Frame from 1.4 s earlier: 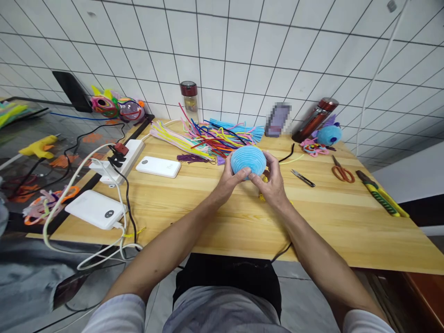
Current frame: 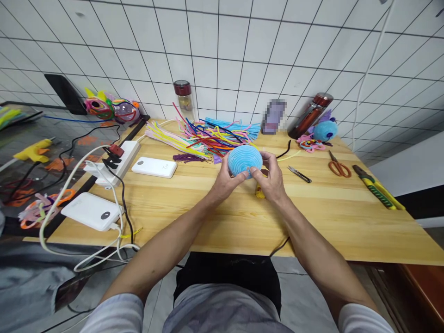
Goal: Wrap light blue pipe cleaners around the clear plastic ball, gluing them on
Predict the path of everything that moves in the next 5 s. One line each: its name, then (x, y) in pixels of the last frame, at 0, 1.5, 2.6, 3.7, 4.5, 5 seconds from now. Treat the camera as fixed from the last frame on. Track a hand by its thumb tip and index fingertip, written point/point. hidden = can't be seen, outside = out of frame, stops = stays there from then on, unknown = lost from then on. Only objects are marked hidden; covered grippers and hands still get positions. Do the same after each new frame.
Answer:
left hand: (249, 171)/(235, 152) (249, 175)/(235, 154) (246, 168)/(233, 152) (242, 165)/(232, 155) (244, 167)/(233, 153) (246, 171)/(233, 153)

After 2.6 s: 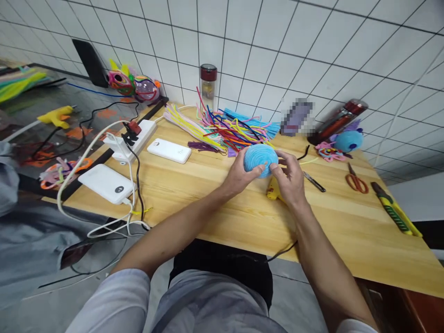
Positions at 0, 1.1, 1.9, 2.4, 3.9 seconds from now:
right hand: (270, 163)/(272, 153) (262, 169)/(270, 152) (264, 170)/(273, 151) stops

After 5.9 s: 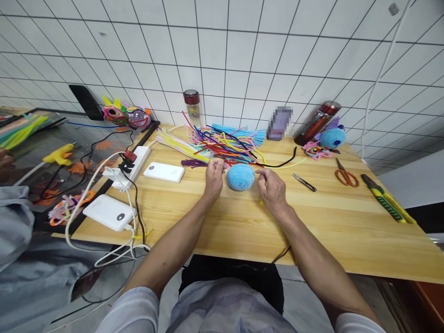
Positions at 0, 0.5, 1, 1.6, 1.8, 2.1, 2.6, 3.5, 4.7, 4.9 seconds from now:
left hand: (222, 156)/(222, 165) (219, 153)/(220, 164) (218, 153)/(219, 164) (219, 153)/(220, 163) (226, 151)/(226, 161) (259, 156)/(249, 170) (287, 142)/(273, 161) (286, 143)/(272, 162) (281, 143)/(268, 165) (281, 141)/(266, 168)
right hand: (261, 176)/(254, 174) (262, 177)/(254, 172) (258, 176)/(251, 174) (256, 175)/(251, 174) (261, 174)/(255, 172) (270, 171)/(266, 171) (290, 149)/(285, 152) (285, 149)/(285, 155) (286, 147)/(284, 158) (282, 151)/(278, 156)

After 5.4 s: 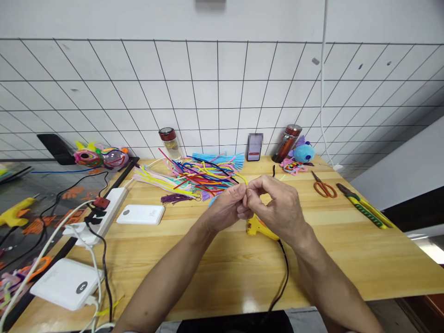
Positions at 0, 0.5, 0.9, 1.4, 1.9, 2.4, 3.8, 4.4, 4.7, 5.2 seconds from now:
left hand: (247, 185)/(240, 205) (246, 186)/(241, 208) (248, 188)/(244, 209) (249, 189)/(243, 209) (246, 186)/(242, 208) (248, 190)/(244, 210) (248, 188)/(250, 193) (253, 188)/(252, 191) (250, 188)/(248, 192) (249, 177)/(246, 193)
right hand: (253, 189)/(250, 197) (254, 189)/(253, 196) (253, 189)/(251, 197) (253, 190)/(250, 196) (251, 190)/(249, 196) (255, 192)/(254, 198) (246, 192)/(243, 190) (248, 192)/(242, 188) (247, 192)/(243, 187) (243, 194)/(247, 181)

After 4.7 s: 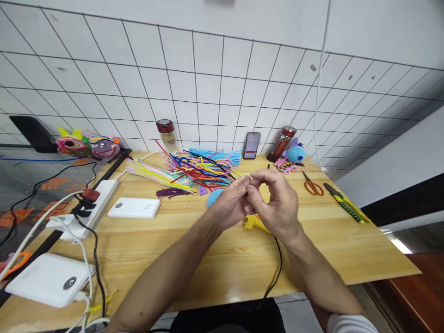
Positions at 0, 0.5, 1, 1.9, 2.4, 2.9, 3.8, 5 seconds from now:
clear plastic ball wrapped in light blue pipe cleaners: (216, 199) (216, 199) (216, 199) (216, 199) (216, 199) (222, 202) stops
left hand: (257, 180)/(251, 186) (254, 171)/(249, 187) (243, 165)/(242, 178) (199, 149)/(202, 162) (204, 170)/(205, 178) (215, 199)/(215, 196) (220, 209)/(214, 195) (219, 208)/(213, 193)
right hand: (251, 185)/(250, 179) (247, 187)/(252, 174) (266, 179)/(272, 185) (261, 197)/(258, 198) (245, 204)/(242, 199) (226, 194)/(225, 188) (228, 205)/(229, 195) (228, 205)/(229, 193)

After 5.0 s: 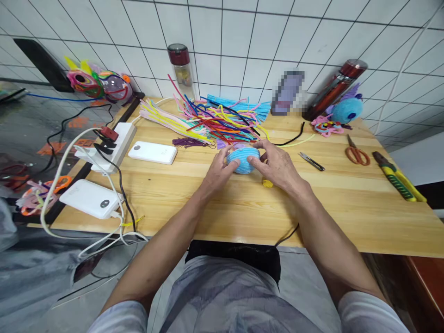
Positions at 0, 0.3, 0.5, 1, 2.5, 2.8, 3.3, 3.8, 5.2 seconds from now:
yellow hot glue gun: (268, 182) (268, 182) (268, 182) (268, 182) (274, 178) (273, 177) (296, 163) (284, 168) (280, 172)
right hand: (250, 158)/(251, 147) (249, 158)/(250, 147) (249, 159)/(251, 147) (250, 159)/(252, 148) (277, 185)/(278, 169) (277, 184)/(276, 173) (287, 175)/(283, 168) (283, 179)/(273, 177) (279, 180)/(268, 179)

